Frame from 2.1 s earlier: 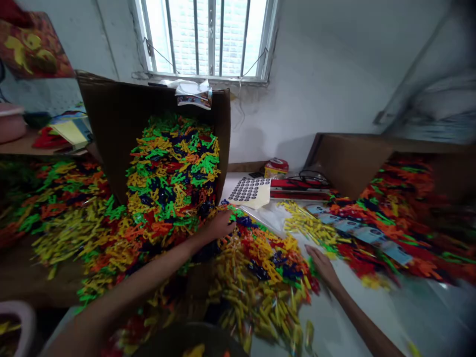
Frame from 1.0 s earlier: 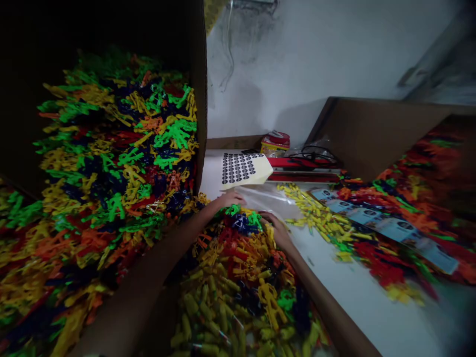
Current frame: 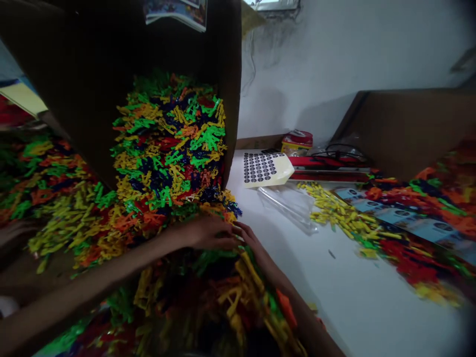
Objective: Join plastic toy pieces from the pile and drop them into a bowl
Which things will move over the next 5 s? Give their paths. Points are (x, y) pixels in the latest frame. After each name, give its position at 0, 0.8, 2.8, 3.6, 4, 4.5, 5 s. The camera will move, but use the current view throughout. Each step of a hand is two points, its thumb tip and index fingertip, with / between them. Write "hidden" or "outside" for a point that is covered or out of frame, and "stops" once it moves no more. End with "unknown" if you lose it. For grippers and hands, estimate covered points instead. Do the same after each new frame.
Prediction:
heap of mixed plastic toy pieces: (227, 297) (230, 293) (267, 298) stops
left hand: (235, 242)/(227, 243) (174, 310)/(175, 321) outside unknown
right hand: (243, 236)/(233, 225) (233, 216)/(227, 215) (266, 328)/(263, 301) unknown

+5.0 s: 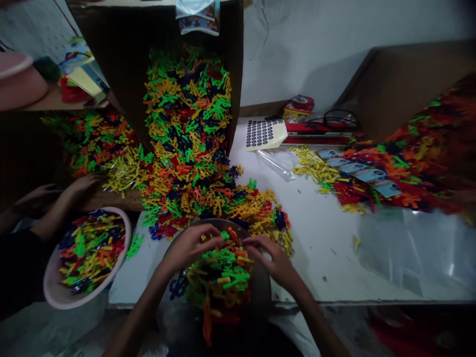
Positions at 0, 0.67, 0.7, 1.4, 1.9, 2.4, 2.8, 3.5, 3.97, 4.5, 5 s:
dark blue plastic toy gun: hidden (247, 220) (248, 220) (286, 234) (273, 233) (278, 232) (254, 225) (243, 233) (238, 242) (234, 244) (231, 251)
yellow plastic dart: hidden hidden hidden hidden hidden hidden (232, 220) (224, 227) (216, 238) (216, 242) (213, 247)
left hand: (225, 239)/(224, 239) (198, 232)/(202, 227) (196, 233)/(200, 228) (264, 241)/(269, 239) (243, 219)/(243, 216) (258, 220)/(259, 219) (239, 221)/(236, 215) (231, 229)/(226, 228) (226, 241)/(221, 242) (222, 244)/(219, 243) (222, 250)/(216, 250)
right hand: (251, 243)/(246, 241) (251, 220)/(251, 221) (253, 219)/(253, 221) (287, 234)/(290, 234) (274, 233)/(274, 230) (277, 231)/(277, 229) (249, 227)/(251, 225) (239, 237)/(241, 234) (234, 246)/(234, 245) (231, 248)/(230, 243) (229, 255)/(227, 251)

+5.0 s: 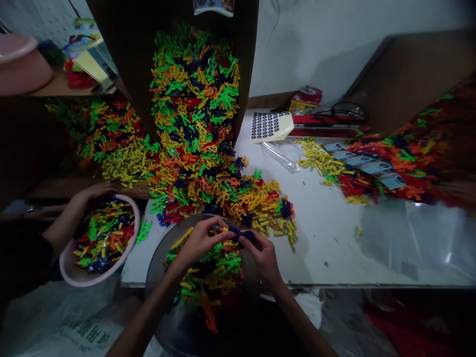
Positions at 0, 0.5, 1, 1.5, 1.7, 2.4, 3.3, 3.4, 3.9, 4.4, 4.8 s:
yellow plastic dart: hidden hidden (255, 215) (234, 210) (234, 210) (229, 210) (229, 215) (229, 219) hidden hidden hidden
yellow plastic toy gun: hidden hidden hidden hidden hidden hidden hidden hidden hidden (258, 204) (280, 217)
left hand: (233, 232)/(226, 233) (248, 218)/(250, 218) (260, 218)/(257, 217) (233, 208)/(234, 207) (232, 208)/(232, 207) (234, 213)/(230, 209) (229, 217)/(229, 214) (230, 221)/(230, 218) (199, 217)/(201, 215) (247, 219)/(248, 219) (258, 221)/(261, 222)
right hand: (239, 238)/(236, 235) (263, 221)/(262, 214) (263, 216)/(261, 215) (248, 222)/(244, 214) (257, 214)/(254, 210) (262, 218)/(263, 209) (254, 227)/(256, 216) (256, 228)/(256, 218) (252, 232)/(251, 221) (253, 204)/(256, 201) (288, 215)/(287, 213)

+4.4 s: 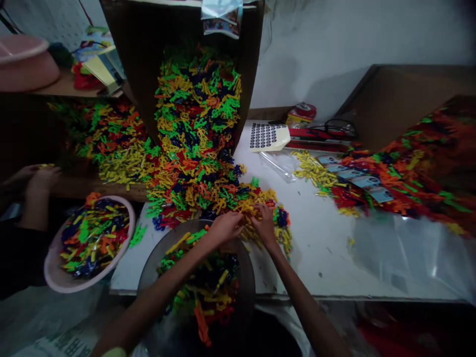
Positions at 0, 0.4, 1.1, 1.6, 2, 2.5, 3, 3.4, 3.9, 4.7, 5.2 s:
yellow plastic toy gun: (255, 211) (277, 225) (256, 223) (251, 224) (249, 227) (246, 230) (249, 233) hidden hidden hidden hidden
yellow plastic toy gun: hidden hidden hidden hidden hidden hidden hidden hidden (272, 219) (255, 224) (255, 229)
left hand: (244, 226)/(245, 227) (255, 228)/(257, 230) (243, 223)/(241, 220) (240, 227)/(239, 222) (239, 226)/(237, 222) (239, 228)/(236, 224) (242, 232)/(237, 229) (215, 214)/(211, 220) (252, 224)/(253, 227) (244, 216)/(241, 213) (243, 226)/(240, 220)
right hand: (250, 211)/(253, 208) (284, 223)/(283, 221) (259, 232)/(259, 227) (254, 233)/(254, 229) (251, 236)/(251, 231) (253, 236)/(251, 233) (257, 238)/(253, 233) (254, 239)/(250, 232) (269, 222)/(267, 215) (248, 227)/(250, 231) (248, 231)/(248, 235)

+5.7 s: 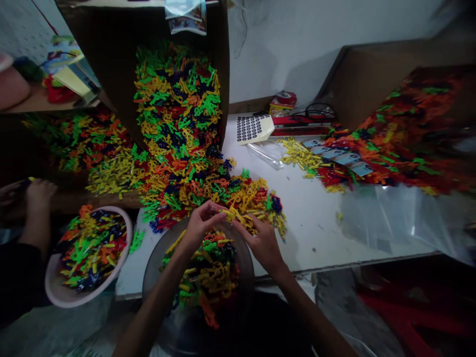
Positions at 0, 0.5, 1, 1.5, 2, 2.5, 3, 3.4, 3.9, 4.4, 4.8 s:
yellow plastic toy gun: hidden hidden hidden hidden hidden hidden (243, 197) (236, 203) (237, 206) (244, 208) (242, 218)
yellow plastic dart: hidden hidden hidden hidden hidden hidden (232, 197) (220, 197) (219, 204) (232, 206) (230, 213)
left hand: (226, 215)/(225, 212) (225, 213)/(228, 214) (228, 219)/(229, 213) (228, 222)/(229, 219) (205, 231)/(208, 216) (243, 223)/(246, 226) (236, 200)/(234, 202) (219, 199)/(222, 195) (221, 204)/(221, 202) (232, 210)/(231, 205) (236, 214)/(234, 214)
right hand: (235, 222)/(238, 225) (236, 223)/(239, 225) (236, 221)/(238, 223) (237, 229)/(239, 233) (237, 229)/(233, 227) (254, 219)/(253, 220) (243, 206)/(236, 198) (241, 203)/(234, 199) (236, 203)/(239, 208) (241, 212)/(238, 213) (245, 225)/(238, 221)

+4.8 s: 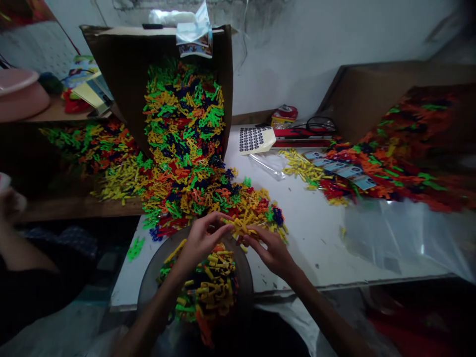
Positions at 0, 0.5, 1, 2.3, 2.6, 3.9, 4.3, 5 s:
yellow plastic toy gun: hidden hidden hidden hidden (256, 205) (243, 216) (238, 225) hidden
left hand: (235, 226)/(234, 225) (212, 214)/(205, 220) (236, 219)/(235, 219) (247, 230)/(248, 229) (230, 205)/(228, 209) (229, 209)/(228, 212) (226, 212)/(222, 223) (270, 227)/(268, 226)
right hand: (245, 237)/(238, 232) (248, 225)/(243, 219) (241, 210)/(242, 206) unknown

